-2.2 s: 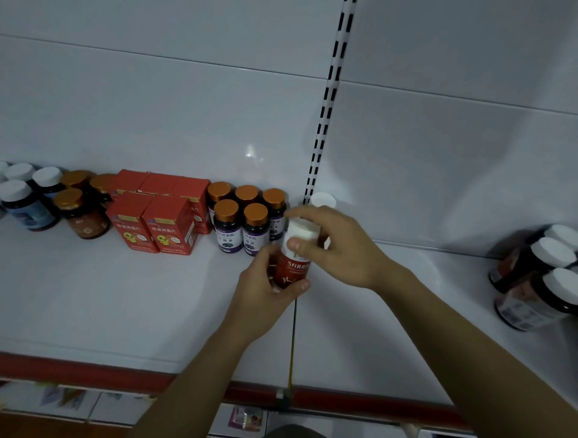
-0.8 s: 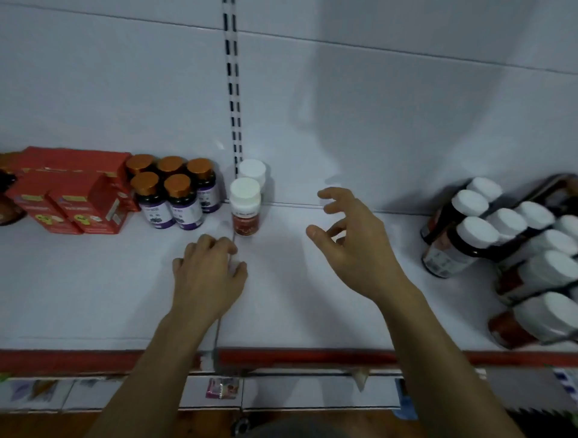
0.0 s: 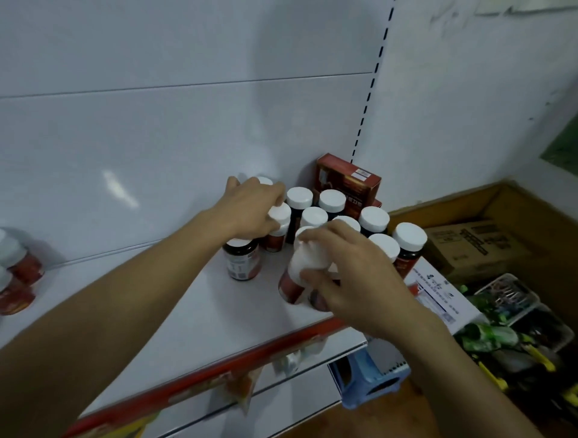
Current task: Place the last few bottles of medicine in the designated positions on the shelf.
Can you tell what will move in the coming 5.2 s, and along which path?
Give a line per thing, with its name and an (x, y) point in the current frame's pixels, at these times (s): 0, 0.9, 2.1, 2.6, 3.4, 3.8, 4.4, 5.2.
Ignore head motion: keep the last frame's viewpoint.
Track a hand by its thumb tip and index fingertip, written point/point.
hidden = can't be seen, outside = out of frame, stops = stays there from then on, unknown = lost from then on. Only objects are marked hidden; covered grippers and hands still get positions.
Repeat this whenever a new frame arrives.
white bottle with red label: (301, 270) (58, 257) (24, 241) stops
white bottle with red label: (277, 227) outside outside outside (3, 279) (10, 278) (16, 273) (16, 273)
white bottle with red label: (304, 235) hidden hidden hidden hidden hidden hidden (353, 197)
left hand: (275, 219)/(276, 201) outside outside outside (3, 309)/outside (5, 309)/outside (127, 296)/(129, 284) (306, 204)/(315, 186)
right hand: (302, 272)/(297, 235) (84, 237)/(73, 212) (2, 249)/outside outside (30, 278)/(15, 235) (32, 279)/(20, 238) (221, 228)/(217, 211) (375, 176)/(374, 161)

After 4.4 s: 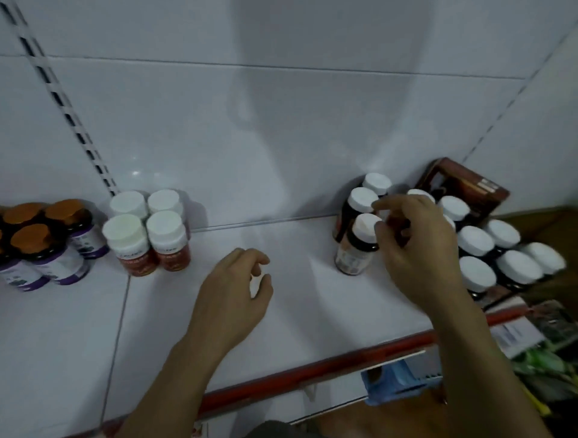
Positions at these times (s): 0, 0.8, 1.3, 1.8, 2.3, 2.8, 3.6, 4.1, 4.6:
white bottle with red label: hidden (515, 212) (530, 189) (356, 185) (239, 198) (218, 209) (203, 213) (202, 203) (202, 203)
white bottle with red label: hidden (449, 235) (465, 191) (257, 215) (138, 262) (133, 285) (152, 281) (175, 264) (201, 235)
left hand: (268, 276)/(270, 265) (448, 210)/(455, 193) (451, 182)/(438, 165) (243, 177)/(237, 166) (141, 241)/(145, 218) (147, 273)/(147, 248) (170, 307)/(159, 264) (165, 285)/(184, 244) (150, 267)/(110, 230)
right hand: (380, 224)/(377, 206) (562, 195)/(550, 177) outside/(571, 187) (397, 154)/(374, 167) (254, 185)/(248, 185) (205, 207)/(214, 181) (209, 208)/(209, 197) (180, 238)/(161, 217) (193, 230)/(204, 201)

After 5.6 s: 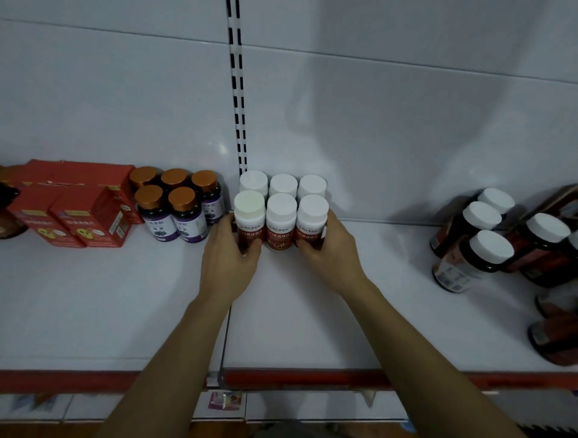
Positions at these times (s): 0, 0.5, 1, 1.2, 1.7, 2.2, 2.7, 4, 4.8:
dark bottle with pink and white label: (471, 262) (471, 262) (482, 259) (476, 259) (435, 262) (440, 250) (448, 243) (318, 282) (364, 243)
dark bottle with pink and white label: (492, 202) (492, 202) (492, 202) (492, 202) (492, 202) (492, 202) (490, 217) (340, 209) (343, 199)
dark bottle with red Fe label: outside outside (575, 333) outside (530, 271) (502, 280) stops
left hand: (261, 239)/(242, 214) (293, 277)/(292, 271) (505, 284)/(476, 238) (494, 278)/(475, 235) (438, 258)/(441, 244) (456, 237)/(442, 234) (453, 223)/(459, 227) (319, 268)/(327, 249) (310, 266)/(322, 255)
right hand: (299, 240)/(309, 205) (454, 261)/(455, 240) outside outside outside/(575, 238) (575, 217)/(566, 200) (502, 220)/(476, 192) (330, 202)/(343, 180) (368, 236)/(361, 208)

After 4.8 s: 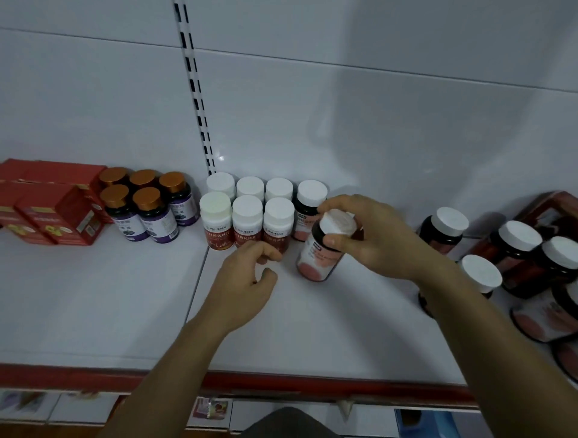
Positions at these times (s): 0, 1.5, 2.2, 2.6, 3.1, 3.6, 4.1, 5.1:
dark bottle with pink and white label: (324, 246) (309, 237) (309, 237) (309, 237) (309, 237) (309, 237) (309, 237) (312, 241)
dark bottle with pink and white label: outside outside outside outside (379, 214) (343, 216) (342, 213) (341, 202)
dark bottle with pink and white label: (546, 314) (546, 314) (547, 306) (496, 229) (304, 264) (277, 271) (282, 271) (345, 241)
left hand: (271, 268)/(282, 257) (454, 279)/(468, 267) outside (563, 205)/(543, 186) (321, 244)/(305, 227) (295, 267)/(278, 238) (299, 301)/(286, 249) (314, 237)/(320, 217)
right hand: (326, 239)/(320, 211) outside outside outside (388, 207)/(378, 170) (355, 216)/(332, 195) (361, 207)/(346, 175) (335, 240)/(348, 201)

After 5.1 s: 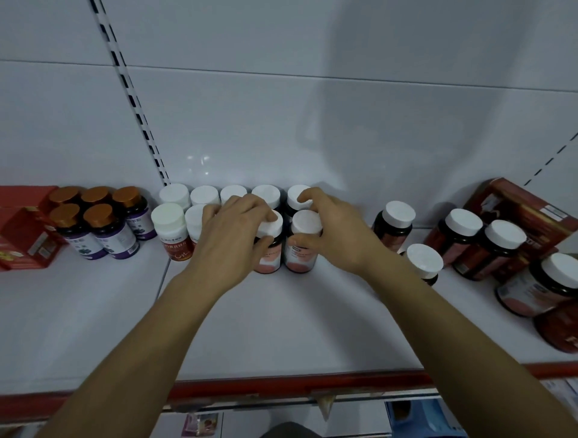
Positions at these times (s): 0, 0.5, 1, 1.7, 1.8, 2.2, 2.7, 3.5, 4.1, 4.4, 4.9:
dark bottle with pink and white label: (268, 244) (273, 241) (273, 241) (273, 241) (273, 241) (273, 241) (268, 240) (283, 238) stops
dark bottle with pink and white label: (303, 241) (303, 238) (303, 238) (303, 238) (303, 238) (303, 238) (303, 238) (318, 233) stops
dark bottle with pink and white label: (537, 285) (537, 285) (539, 285) (475, 259) (451, 240) (342, 211) (334, 216) (335, 211) stops
dark bottle with red Fe label: (418, 269) (418, 269) (425, 281) (391, 275) (364, 278) (325, 278) (326, 283) (326, 283) (329, 286) (352, 274) (348, 276)
dark bottle with red Fe label: (393, 226) (393, 226) (393, 226) (393, 226) (393, 226) (393, 226) (393, 226) (393, 226) (391, 233) (382, 234) (376, 226)
left hand: (268, 239)/(272, 220) (288, 220)/(293, 202) (458, 276)/(460, 260) (417, 295)/(412, 250) (390, 298)/(384, 252) (354, 297)/(331, 247) (267, 220)/(267, 208) (289, 234)/(286, 215) (365, 279)/(362, 258) (378, 266)/(372, 252) (383, 296)/(352, 252)
right hand: (289, 241)/(300, 202) (397, 234)/(402, 215) (553, 275)/(555, 247) (507, 249)/(501, 221) (487, 224)/(478, 200) (347, 202)/(344, 175) (335, 195)/(336, 185) (314, 229)/(330, 214) (391, 230)/(380, 210) (375, 217)/(392, 210) (383, 225)/(369, 198)

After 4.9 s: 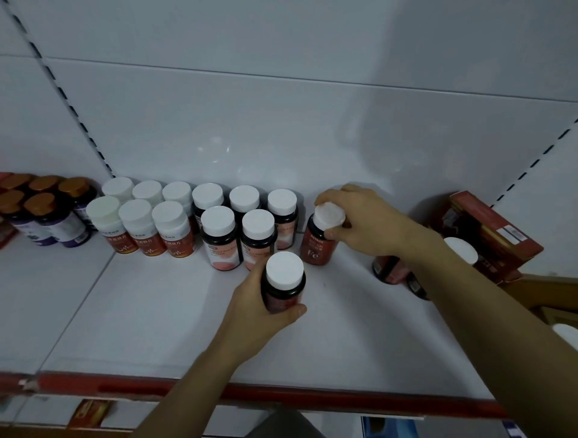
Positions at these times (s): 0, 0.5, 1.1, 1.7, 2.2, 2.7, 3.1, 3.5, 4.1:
dark bottle with red Fe label: (284, 284) (284, 278) (310, 272) (310, 275) (310, 276) (307, 274) (307, 274) (300, 273) (277, 283)
dark bottle with red Fe label: (322, 234) (313, 222) (315, 217) stops
dark bottle with red Fe label: (392, 266) (392, 266) (388, 259) (358, 275) (350, 233) (350, 227) (352, 221) stops
dark bottle with red Fe label: (443, 267) (443, 267) (443, 267) (443, 267) (443, 267) (443, 267) (444, 274) (376, 260) (329, 251)
left hand: (307, 308)/(287, 259) (308, 311)/(287, 258) (337, 305)/(315, 259) (336, 308)/(313, 260) (336, 307)/(312, 260) (332, 305)/(311, 258) (340, 309)/(312, 256) (328, 302)/(302, 251) (299, 313)/(279, 264)
right hand: (327, 233)/(315, 204) (322, 219)/(310, 188) (371, 239)/(394, 233) (361, 279)/(346, 245) (334, 222)/(376, 213) (343, 216)/(362, 202) (448, 270)/(427, 245) (372, 212)/(393, 223) (307, 231)/(340, 212)

